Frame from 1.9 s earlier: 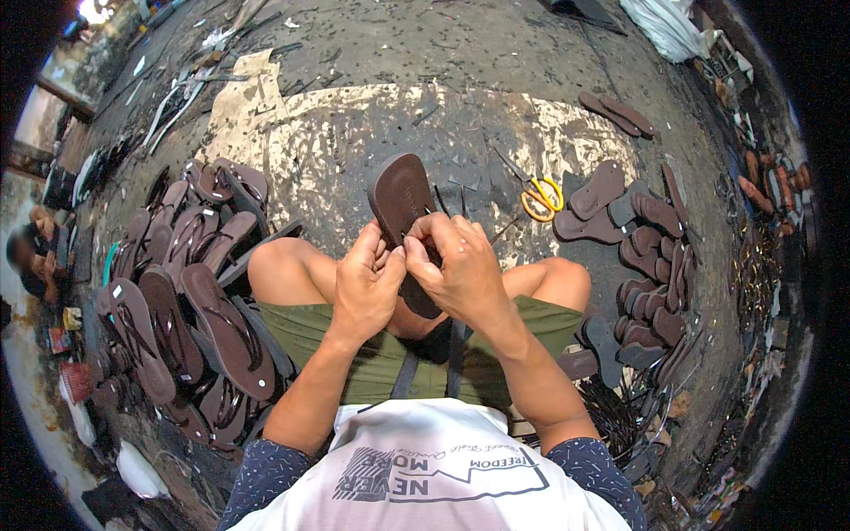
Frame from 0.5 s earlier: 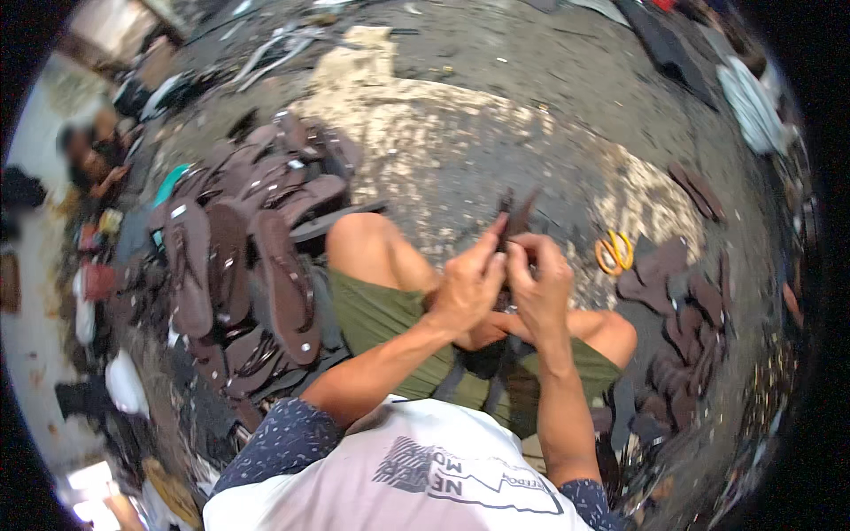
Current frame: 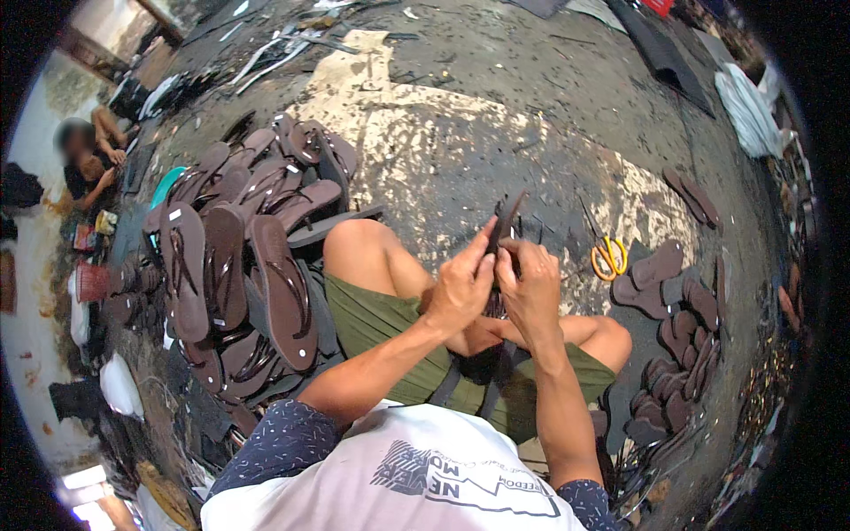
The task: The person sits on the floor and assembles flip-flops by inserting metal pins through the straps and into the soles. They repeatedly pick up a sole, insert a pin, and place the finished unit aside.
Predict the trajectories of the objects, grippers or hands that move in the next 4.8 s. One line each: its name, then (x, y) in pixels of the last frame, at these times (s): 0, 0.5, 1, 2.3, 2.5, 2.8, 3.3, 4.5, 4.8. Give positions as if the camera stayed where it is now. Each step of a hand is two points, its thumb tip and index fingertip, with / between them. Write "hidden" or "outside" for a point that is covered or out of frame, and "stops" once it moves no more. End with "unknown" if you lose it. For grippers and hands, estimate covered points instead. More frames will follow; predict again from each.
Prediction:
brown flip-flop with strap: (503, 242) (508, 254) (506, 254) (515, 260) (480, 230) (479, 246) (575, 274) (258, 322) (258, 322)
brown sole with round sticker: (657, 263) (657, 263) (657, 263) (657, 263) (657, 263) (657, 263) (657, 263) (463, 250) (412, 328)
left hand: (488, 258)/(488, 220) (487, 263)/(485, 230) (488, 266)/(487, 235) (472, 234)/(481, 220) (443, 200)/(446, 182) (418, 202)/(418, 184) (507, 283)/(555, 258) (396, 206)/(370, 161) (344, 289)/(330, 248)
right hand: (501, 255)/(507, 246) (502, 260)/(508, 253) (503, 260)/(509, 256) (522, 268)/(513, 253) (531, 304)/(542, 256) (512, 332)/(509, 320) (564, 290)/(579, 259) (454, 330)/(461, 281) (499, 240)/(508, 239)

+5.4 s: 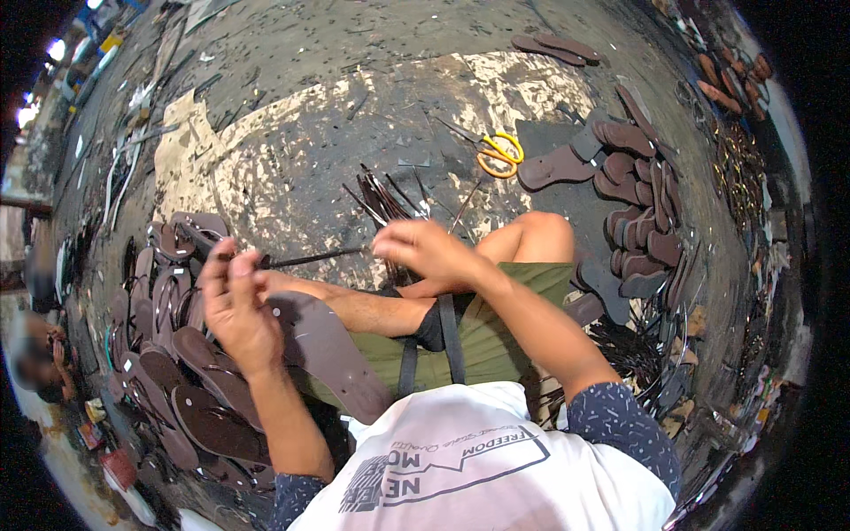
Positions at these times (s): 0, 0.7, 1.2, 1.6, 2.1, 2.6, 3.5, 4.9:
brown sole with round sticker: (329, 356) (329, 356) (329, 356) (327, 353) (314, 319) (325, 287) (346, 257) (295, 257)
glossy dark strap: (316, 256) (327, 241) (319, 261) (454, 513) (329, 313) (334, 296) (356, 261) (349, 279)
left hand: (237, 260)/(227, 240) (309, 259)/(299, 230) (320, 273)/(307, 241) (287, 314)/(255, 283) (292, 312)/(288, 289) (323, 298)/(302, 276) (317, 279)/(313, 249) (267, 231)/(274, 203)
right hand: (382, 250)/(380, 247) (358, 242)/(341, 225) (351, 273)/(333, 256) (487, 472)/(458, 461) (347, 322)/(345, 303) (343, 299)/(352, 284) (362, 267)/(365, 249) (445, 240)/(443, 232)

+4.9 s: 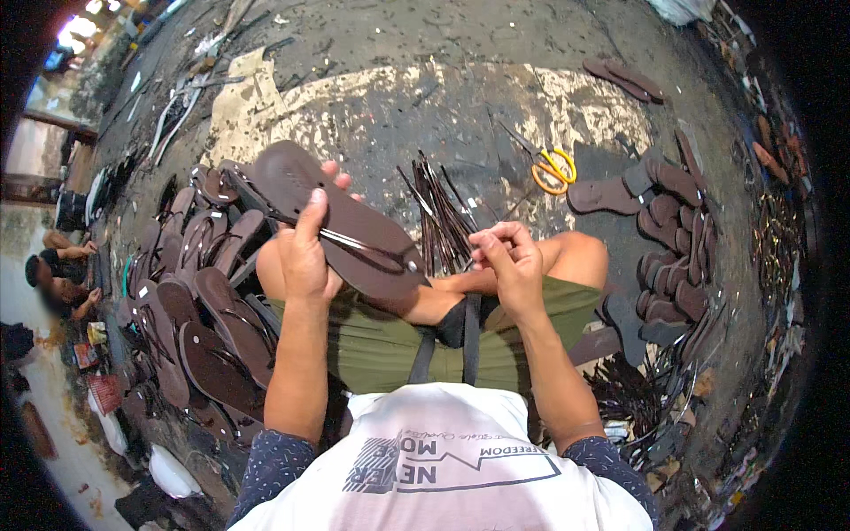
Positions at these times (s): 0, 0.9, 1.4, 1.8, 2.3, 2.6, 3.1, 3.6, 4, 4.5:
brown sole with round sticker: (339, 220) (321, 235) (344, 225) (349, 225) (365, 227) (374, 227) (403, 236) (391, 229) stops
glossy dark strap: (385, 255) (398, 252) (381, 220) (395, 234) (398, 232) (403, 226) (421, 249) (413, 267) (409, 272) (410, 246)
left hand: (316, 191)/(327, 167) (299, 214)/(291, 185) (367, 229)/(360, 216) (373, 243)/(361, 228) (382, 245)/(363, 223) (392, 243)/(383, 225) (408, 260)/(354, 187) (386, 247)/(389, 231) (386, 253)/(388, 242) (381, 251)/(343, 192)
right hand: (486, 237)/(485, 230) (486, 173)/(488, 155) (388, 222)/(390, 206) (388, 228)/(401, 219) (395, 233)/(402, 221) (404, 224)/(413, 214) (413, 233)/(412, 229) (404, 247)/(399, 242) (398, 250)/(398, 249) (393, 245)/(401, 234)

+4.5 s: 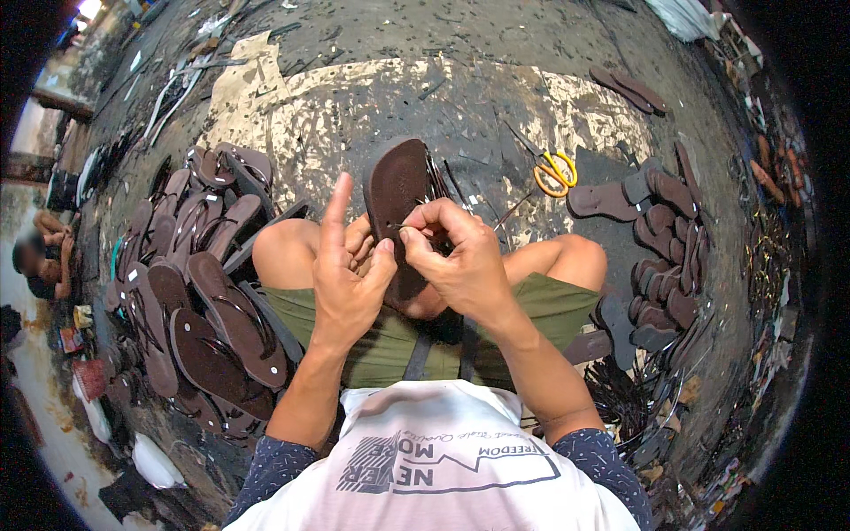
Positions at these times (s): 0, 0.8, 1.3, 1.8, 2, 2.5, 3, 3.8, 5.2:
brown sole with round sticker: (400, 215) (405, 203) (406, 204) (413, 197) (406, 196) (399, 220) (418, 241) hidden hidden
glossy dark strap: (418, 239) (425, 236) (426, 236) (432, 230) (431, 227) (434, 213) (459, 230) hidden hidden
brown sole with rectangular sticker: (603, 202) (603, 202) (603, 202) (603, 202) (603, 202) (603, 202) (603, 202) (522, 188) (346, 356)
left hand: (389, 242)/(354, 179) (396, 239)/(380, 197) (400, 238)/(380, 196) (405, 239)/(384, 200) (399, 236)/(378, 197) (352, 248)/(344, 223) (348, 278)/(338, 232) (274, 218)/(289, 195) (359, 227)/(346, 195)
right hand: (402, 237)/(410, 226) (408, 234)/(415, 220) (409, 229)/(420, 219) (417, 221)/(431, 200) (407, 228)/(428, 199) (472, 216)/(479, 206) (498, 197)/(506, 200) (507, 203)/(494, 174) (417, 235)/(402, 210)

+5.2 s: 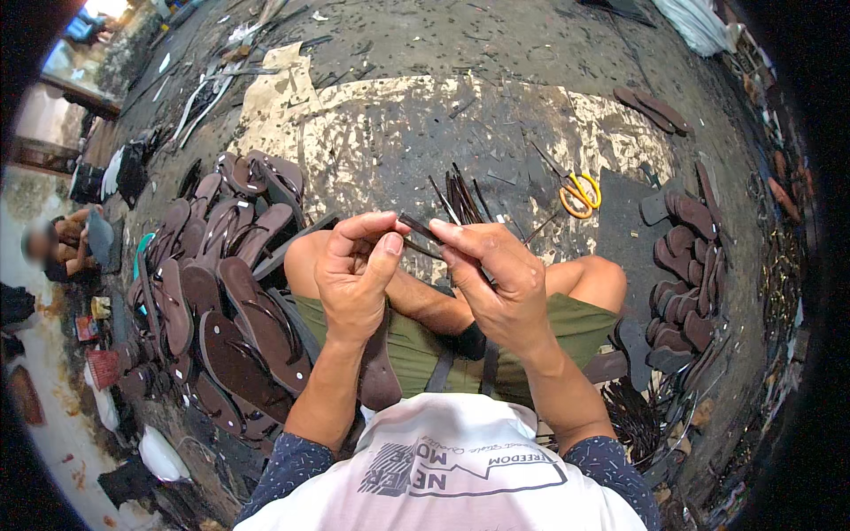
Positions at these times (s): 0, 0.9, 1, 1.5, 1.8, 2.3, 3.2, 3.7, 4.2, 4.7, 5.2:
brown sole with rectangular sticker: (377, 365) (365, 344) (365, 350) (375, 275) (389, 257) (403, 241) (455, 218) (462, 214) (475, 218) (384, 202) (422, 235)
glossy dark strap: (422, 236) (490, 352) (493, 355) (424, 292) (407, 263) (431, 240) (461, 176) (427, 265) (429, 272) (459, 236) (458, 261)
left hand: (395, 243)/(385, 213) (354, 319)/(332, 279) (356, 327)/(334, 288) (368, 269)/(355, 239) (393, 269)/(377, 238) (406, 261)/(393, 214) (400, 237)/(394, 214) (413, 255)/(421, 234) (330, 211)/(356, 191) (357, 178)/(359, 156) (435, 230)/(436, 213)
right hand: (451, 254)/(438, 230) (505, 499)/(505, 487) (506, 502)/(504, 491) (430, 317)/(433, 297) (416, 273)/(428, 261) (428, 248)/(440, 239) (464, 224)/(439, 232) (466, 217)/(447, 230) (471, 227)/(453, 229) (498, 257)/(522, 239) (478, 228)/(472, 213)

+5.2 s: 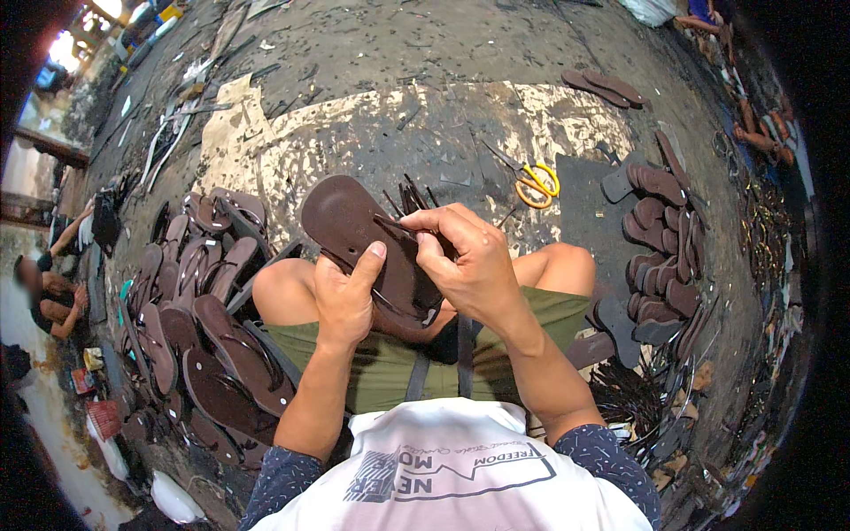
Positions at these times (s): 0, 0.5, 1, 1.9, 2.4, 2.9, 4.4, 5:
brown sole with rectangular sticker: (369, 252) (372, 236) (393, 231) (395, 239) (299, 242) hidden hidden hidden
glossy dark strap: (405, 272) (412, 266) (410, 270) (333, 268) (304, 267) hidden hidden hidden
sole with gray underside: (615, 329) (615, 329) (615, 329) (615, 329) (615, 329) (618, 326) hidden (337, 331)
glossy dark strap: hidden hidden hidden hidden hidden hidden (358, 208) (335, 254)
left hand: (381, 245)/(381, 228) (393, 251)/(393, 234) (417, 276)/(367, 201) (373, 259)/(361, 235) (256, 240)/(247, 216) (167, 258)/(161, 224) (338, 199)/(328, 168) (286, 228)/(283, 204)
right hand: (421, 237)/(413, 223) (405, 231)/(409, 218) (397, 259)/(403, 252) (399, 265)/(404, 243) (407, 300)/(394, 260) (594, 317)/(614, 283) (379, 232)/(377, 229) (418, 226)/(420, 218)

